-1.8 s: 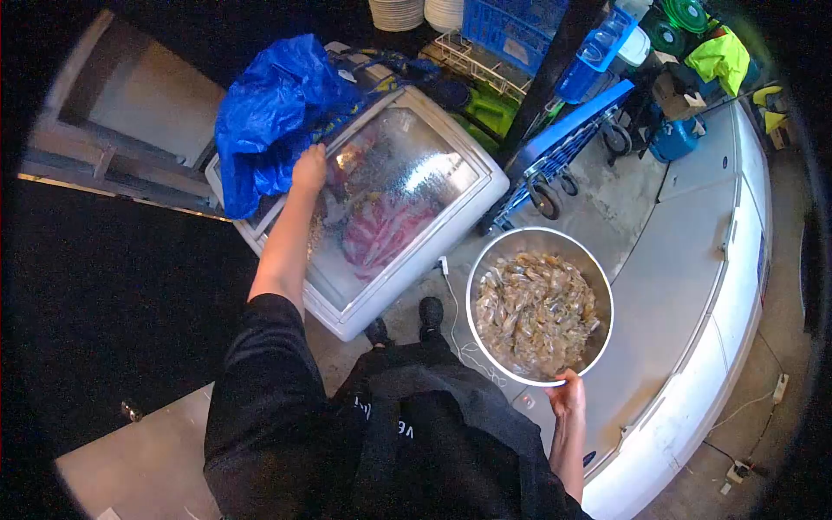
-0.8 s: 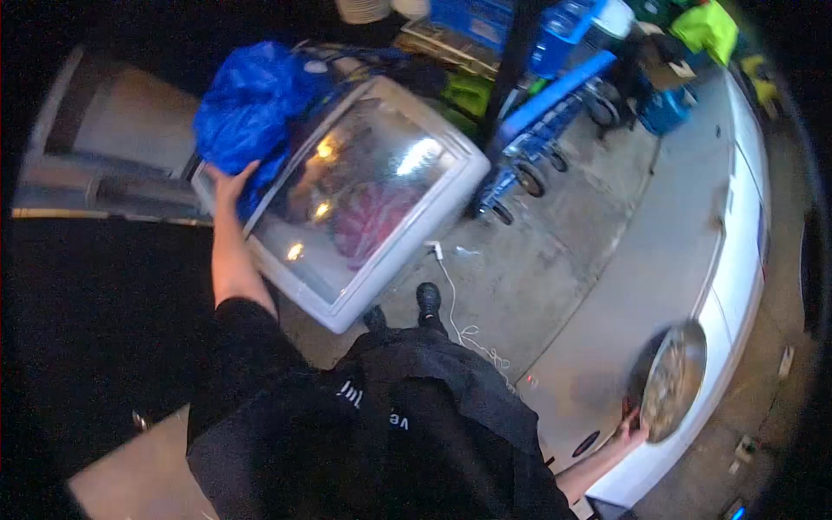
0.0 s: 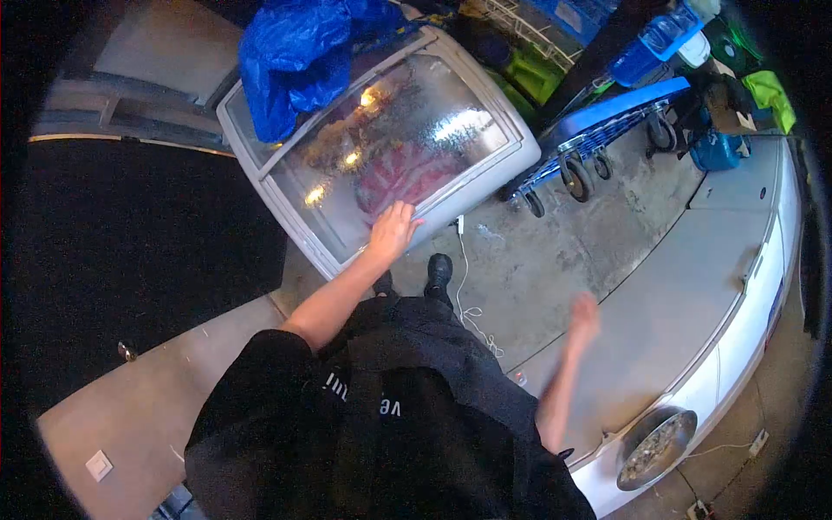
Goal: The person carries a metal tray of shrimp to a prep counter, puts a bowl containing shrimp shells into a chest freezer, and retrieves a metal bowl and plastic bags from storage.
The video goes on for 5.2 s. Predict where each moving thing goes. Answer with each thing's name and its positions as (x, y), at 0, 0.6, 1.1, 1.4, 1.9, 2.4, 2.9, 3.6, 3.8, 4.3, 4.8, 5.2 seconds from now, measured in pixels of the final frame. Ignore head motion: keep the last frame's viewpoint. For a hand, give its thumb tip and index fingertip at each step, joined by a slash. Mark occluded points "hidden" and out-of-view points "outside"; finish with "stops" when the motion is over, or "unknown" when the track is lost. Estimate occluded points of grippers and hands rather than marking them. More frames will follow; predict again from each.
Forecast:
sliding glass freezer lid: (387, 156) (379, 151) (385, 149) (381, 160) (380, 165) (381, 168) (386, 163) (389, 156) (383, 152) (395, 152) (393, 145) (371, 140)
left hand: (420, 222)/(410, 214) (412, 225)/(405, 223) (423, 228)/(417, 221) (414, 235)/(410, 232) (366, 185)/(364, 179) (338, 120)/(336, 114) (333, 117)/(334, 111) (334, 111)/(334, 106) (331, 109)/(329, 105) (337, 105)/(334, 101) stops
right hand: (572, 318)/(578, 309) (438, 216)/(429, 202) (447, 217)/(438, 205) (442, 213)/(445, 205) (434, 207)/(435, 225) (439, 208)/(436, 225) (434, 205)/(434, 221) (436, 202)/(432, 219) (431, 199)/(428, 216) (433, 193)/(428, 209) (414, 173)/(409, 186) (393, 152)/(389, 165)

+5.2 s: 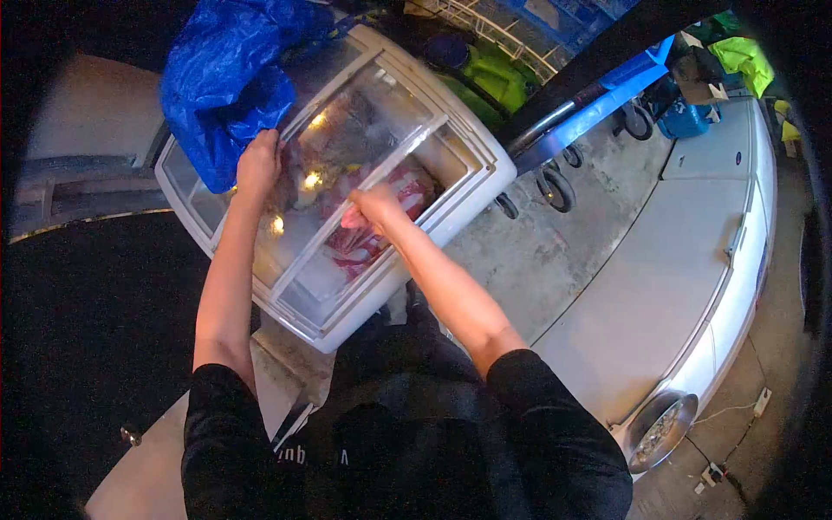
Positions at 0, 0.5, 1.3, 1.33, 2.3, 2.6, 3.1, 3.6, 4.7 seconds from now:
metal bowl of shrimp shells: (660, 432) (660, 432) (660, 432) (660, 432) (669, 423) (663, 350) (382, 292) (335, 220) (337, 246)
sliding glass freezer lid: (325, 179) (300, 179) (294, 138) (295, 137) (284, 152) (284, 152) (284, 152) (284, 152) (299, 173)
left hand: (278, 142)/(274, 139) (313, 266)/(280, 230) (285, 223)/(244, 193) (287, 224)/(247, 193) (588, 322)/(609, 291) (589, 322)/(579, 283) (357, 301)/(343, 270) (325, 261)/(317, 251) (316, 212)/(311, 210)
right hand: (351, 195)/(349, 209) (390, 164)/(368, 169) (344, 124)/(339, 133) (341, 132)/(339, 143) (638, 446)/(640, 441) (655, 404)/(655, 401) (515, 261)/(513, 260) (418, 183)/(418, 184) (342, 186)/(335, 182)

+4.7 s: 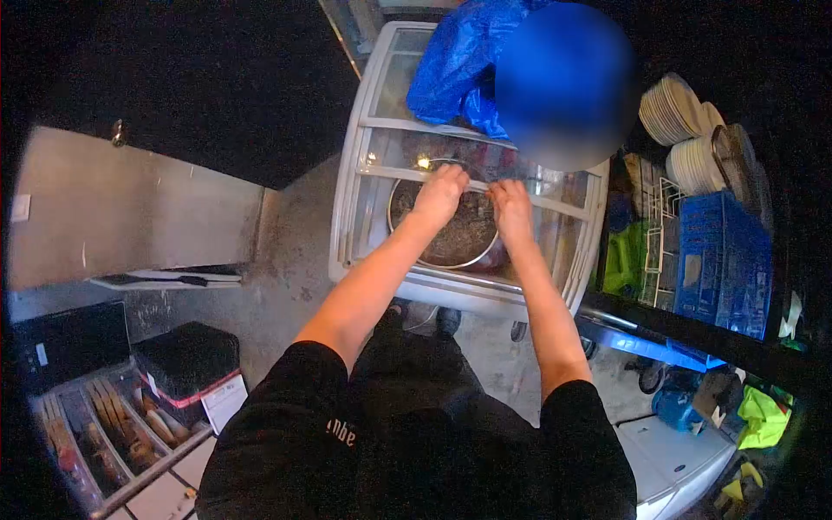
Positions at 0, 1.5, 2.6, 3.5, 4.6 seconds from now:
sliding glass freezer lid: (474, 153) (483, 217) hidden hidden hidden
black door: hidden hidden (68, 370) (68, 370) (42, 348)
left hand: (462, 189)/(462, 185) (332, 356)/(317, 325) (149, 412)/(148, 420) (90, 362)/(92, 365) (71, 351)/(73, 351)
right hand: (494, 198)/(494, 190) (477, 312)/(484, 296) (114, 354)/(115, 351) (72, 349)/(74, 348) (51, 341)/(49, 341)

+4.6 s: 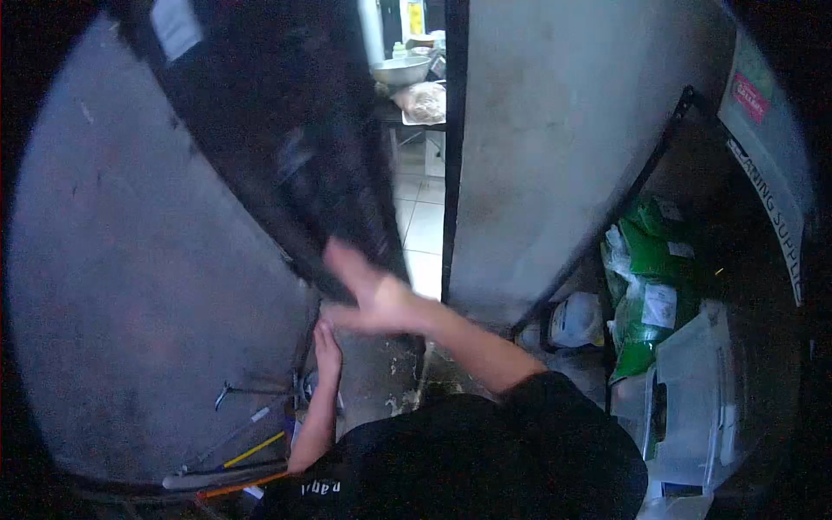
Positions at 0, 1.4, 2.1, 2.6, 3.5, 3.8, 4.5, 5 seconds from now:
black door: (293, 149) (201, 178) (326, 101) (423, 67) stops
left hand: (321, 333)/(322, 325) (300, 218)/(295, 221) (430, 94)/(428, 91) (462, 84)/(455, 78) (497, 90)/(489, 85) (506, 71)/(499, 65) (491, 52)/(485, 48) (496, 47)/(492, 49)
right hand: (341, 307)/(346, 256) (442, 76)/(441, 76) (502, 79)/(505, 82) (524, 75)/(524, 81) (527, 74)/(522, 77) (542, 66)/(540, 71) (508, 48)/(507, 52) (490, 33)/(487, 37)

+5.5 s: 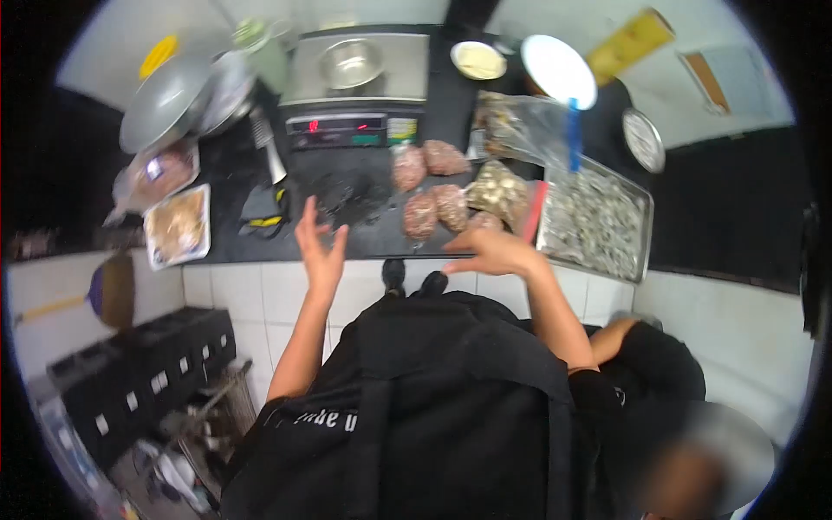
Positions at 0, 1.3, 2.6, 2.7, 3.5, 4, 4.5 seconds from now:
red-zip plastic bag of shellfish: (504, 198) (524, 195) (536, 204) (529, 200) (533, 184) (544, 195) (537, 189)
left hand: (348, 229)/(316, 199) (549, 176)/(540, 175) (544, 189)/(543, 192) (542, 184)/(538, 189) (547, 165)/(528, 168) (303, 198)/(286, 182) (190, 138)/(181, 151)
right hand: (455, 267)/(458, 247) (545, 186)/(543, 186) (552, 195)/(545, 194) (546, 191)/(540, 190) (572, 178)/(573, 181) (591, 182)/(593, 173) (562, 175)/(567, 164)

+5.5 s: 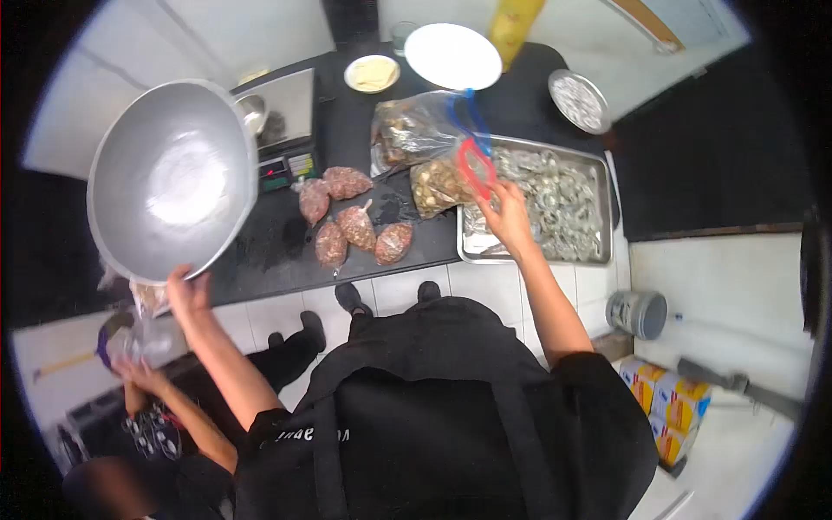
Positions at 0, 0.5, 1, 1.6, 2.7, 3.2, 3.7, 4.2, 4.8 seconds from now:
large empty metal bowl: (173, 182) (319, 199) (394, 270) (410, 385) outside outside outside outside outside
left hand: (189, 261)/(184, 249) (309, 286)/(293, 265) (367, 345)/(342, 317) (427, 402)/(419, 394) outside outside outside outside outside
right hand: (482, 200)/(490, 186) (435, 221)/(436, 204) (469, 276)/(470, 253) (451, 331)/(446, 321) (279, 493)/(276, 487) (257, 519)/(257, 514) outside outside outside

